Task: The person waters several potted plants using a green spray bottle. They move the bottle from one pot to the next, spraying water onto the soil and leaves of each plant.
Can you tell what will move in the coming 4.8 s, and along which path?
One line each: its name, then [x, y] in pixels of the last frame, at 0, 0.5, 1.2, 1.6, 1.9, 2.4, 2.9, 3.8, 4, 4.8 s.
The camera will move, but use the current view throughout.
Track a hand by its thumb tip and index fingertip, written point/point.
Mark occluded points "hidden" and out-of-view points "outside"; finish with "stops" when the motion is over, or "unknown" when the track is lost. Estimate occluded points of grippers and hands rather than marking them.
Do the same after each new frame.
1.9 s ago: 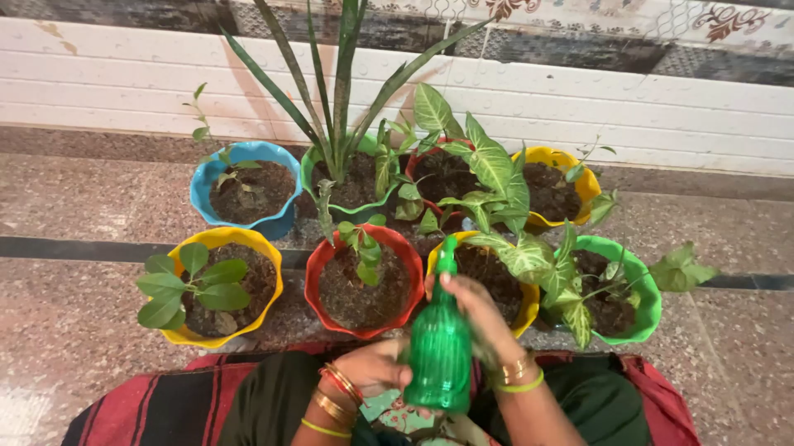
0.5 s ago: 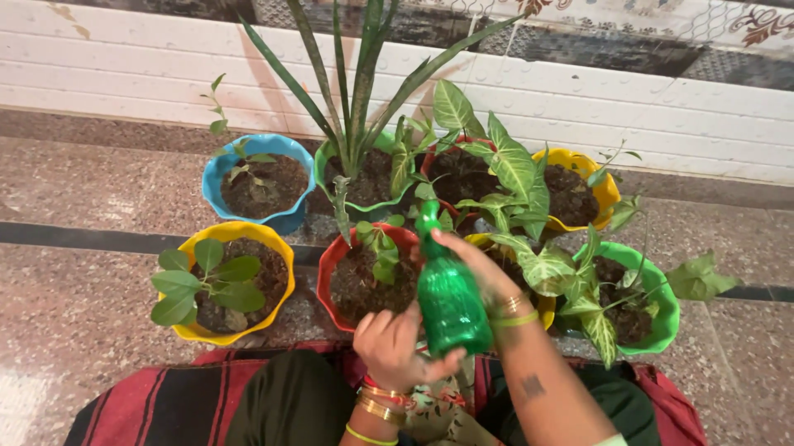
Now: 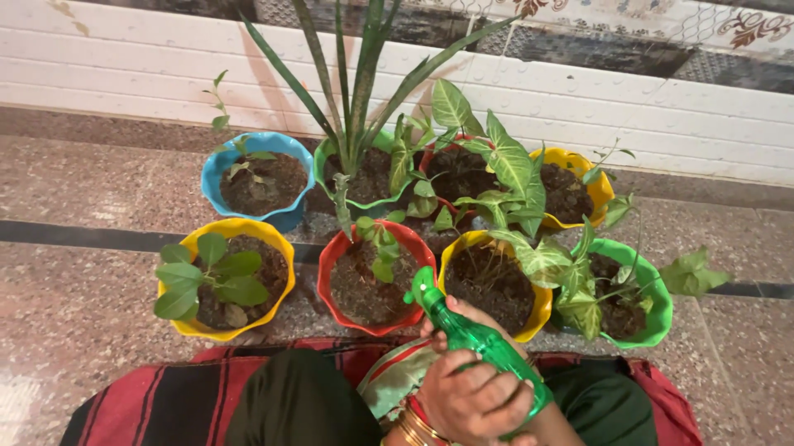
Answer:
green spray bottle: [478, 344] [385, 337] [311, 260] [314, 289] [389, 318] [474, 322] [413, 238] [434, 264] [413, 287] [458, 362]
left hand: [536, 443]/[528, 390] [443, 412]/[423, 358] [345, 312]/[286, 294] [333, 340]/[284, 308] [437, 382]/[408, 335] [495, 385]/[468, 343] [428, 298]/[389, 265] [424, 318]/[410, 273] [389, 337]/[388, 283] [395, 382]/[418, 346]
right hand: [451, 296]/[430, 318] [352, 292]/[329, 314] [290, 205]/[270, 222] [303, 230]/[280, 256] [371, 270]/[334, 307] [466, 258]/[438, 278] [395, 191]/[384, 206] [447, 215]/[441, 225] [442, 238]/[433, 249] [516, 340]/[495, 329]

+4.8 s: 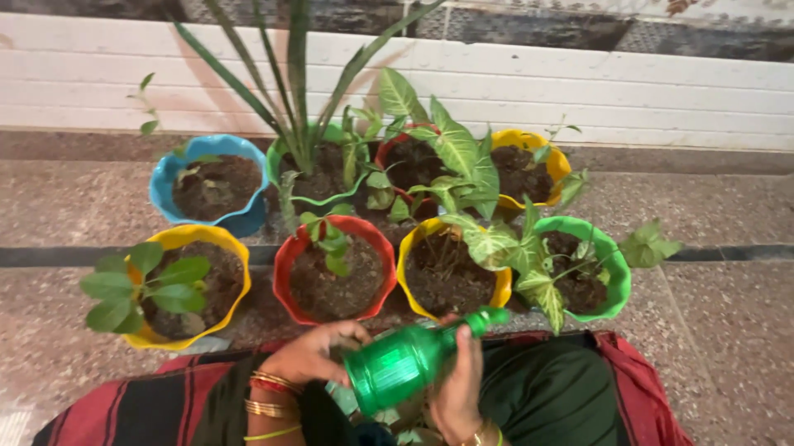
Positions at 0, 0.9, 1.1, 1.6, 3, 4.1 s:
green spray bottle: [412, 358] [561, 293] [547, 237] [533, 312] [397, 329] [369, 248]
left hand: [350, 385]/[373, 347] [534, 356]/[525, 295] [548, 286]/[518, 264] [489, 361]/[490, 302] [391, 400]/[411, 364] [367, 295]/[352, 281]
right hand: [466, 330]/[448, 321] [592, 236]/[565, 235] [546, 187]/[528, 203] [571, 271]/[552, 265] [376, 273]/[368, 290] [365, 194]/[357, 210]

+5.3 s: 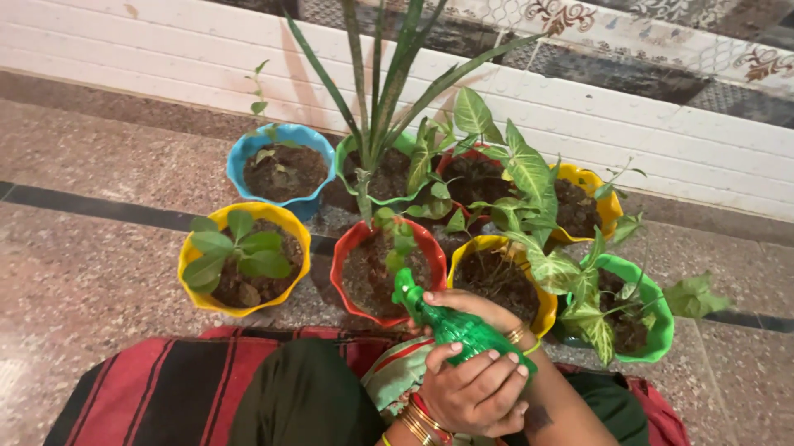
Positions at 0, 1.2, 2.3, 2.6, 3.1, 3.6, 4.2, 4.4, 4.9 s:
green spray bottle: [464, 334] [322, 240] [449, 324] [446, 277] [425, 238] [459, 245] [428, 291] [437, 308] [515, 364]
left hand: [525, 402]/[521, 370] [322, 287]/[295, 275] [490, 385]/[479, 364] [460, 337]/[456, 299] [427, 296]/[429, 263] [440, 297]/[436, 258] [397, 310]/[393, 267] [412, 319]/[410, 283] [451, 379]/[466, 329]
right hand: [430, 295]/[415, 313] [314, 189]/[300, 212] [443, 280]/[422, 299] [447, 230]/[425, 244] [412, 196]/[404, 210] [473, 201]/[458, 209] [470, 260]/[451, 267] [482, 287]/[464, 292] [579, 360]/[576, 339]

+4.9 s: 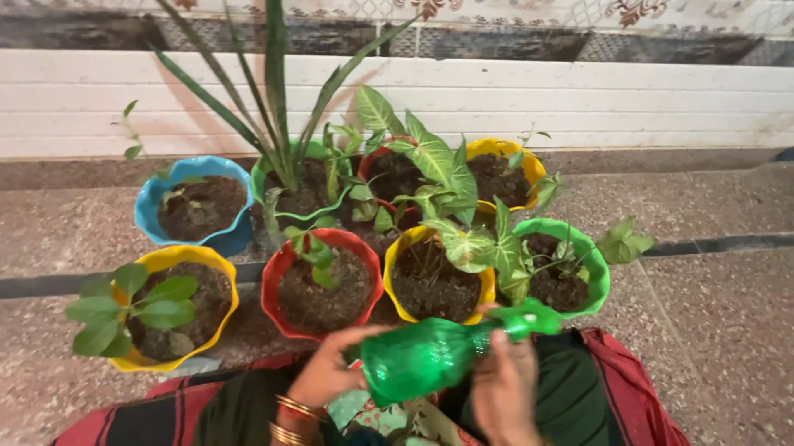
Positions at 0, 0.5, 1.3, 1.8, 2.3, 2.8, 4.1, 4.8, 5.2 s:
green spray bottle: [440, 352] [526, 334] [528, 249] [419, 359] [369, 350] [364, 246] [378, 312] [345, 243] [370, 274]
left hand: [377, 384]/[391, 328] [501, 360]/[488, 335] [514, 302]/[507, 245] [367, 397]/[397, 336] [325, 398]/[348, 318] [348, 283]/[334, 259] [389, 361]/[384, 313] [351, 293]/[341, 258] [385, 326]/[373, 281]
right hand: [499, 332]/[496, 312] [568, 298]/[551, 300] [538, 203]/[520, 213] [465, 326]/[448, 321] [402, 296]/[389, 305] [367, 200]/[365, 212] [367, 268]/[352, 285] [324, 212]/[325, 220] [356, 234]/[346, 247]

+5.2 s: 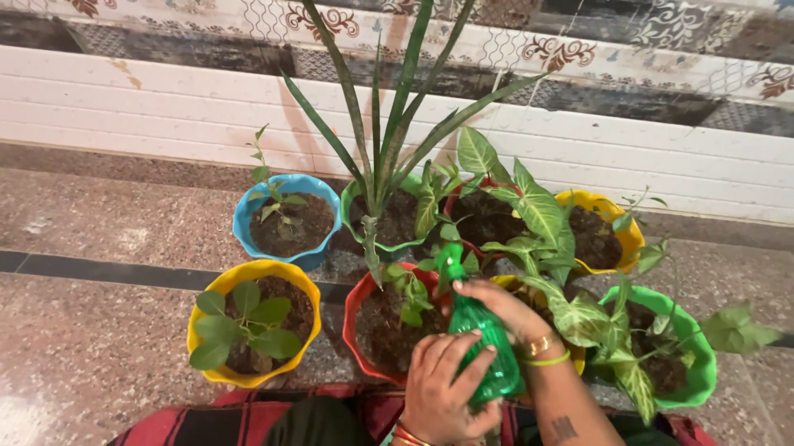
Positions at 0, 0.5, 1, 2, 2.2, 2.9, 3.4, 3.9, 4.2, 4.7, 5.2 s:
green spray bottle: [475, 333] [476, 416] [377, 415] [315, 317] [321, 334] [400, 426] [487, 436] outside outside [685, 404] [641, 350]
left hand: [494, 398]/[490, 348] outside/[503, 419] outside/[391, 412] [321, 374]/[305, 313] [330, 404]/[305, 324] outside/[393, 390] outside/[474, 407] outside/[553, 430] outside/[667, 433] outside/[653, 379] [646, 420]/[612, 345]
right hand: [458, 284]/[443, 294] [452, 354]/[437, 375] [345, 353]/[325, 373] [302, 269]/[309, 279] [308, 281]/[309, 286] [415, 353]/[395, 377] [504, 367]/[483, 384] [627, 414]/[605, 399] [718, 422]/[680, 411] [701, 347]/[676, 335] [644, 302]/[622, 309]

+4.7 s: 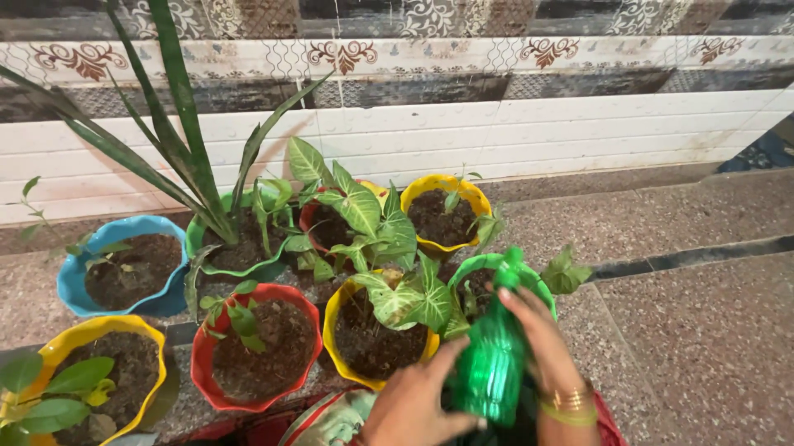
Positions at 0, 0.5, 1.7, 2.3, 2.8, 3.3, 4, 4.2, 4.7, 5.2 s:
green spray bottle: [494, 351] [464, 311] [303, 306] [279, 312] [285, 398] [301, 431] [352, 445] [417, 431] [447, 425] outside
left hand: [476, 425]/[462, 337] [461, 376]/[435, 314] [292, 347]/[264, 315] [298, 362]/[250, 334] outside/[250, 361] outside/[266, 400] outside/[318, 405] outside/[370, 404] outside/[413, 417] outside/[335, 419]
right hand: [506, 296]/[494, 289] [466, 266]/[456, 276] [308, 258]/[305, 274] [256, 271]/[260, 283] [296, 341]/[284, 355] [318, 365]/[299, 380] [395, 384]/[381, 381] [469, 382]/[450, 369] [482, 371]/[463, 370] [385, 382]/[363, 393]

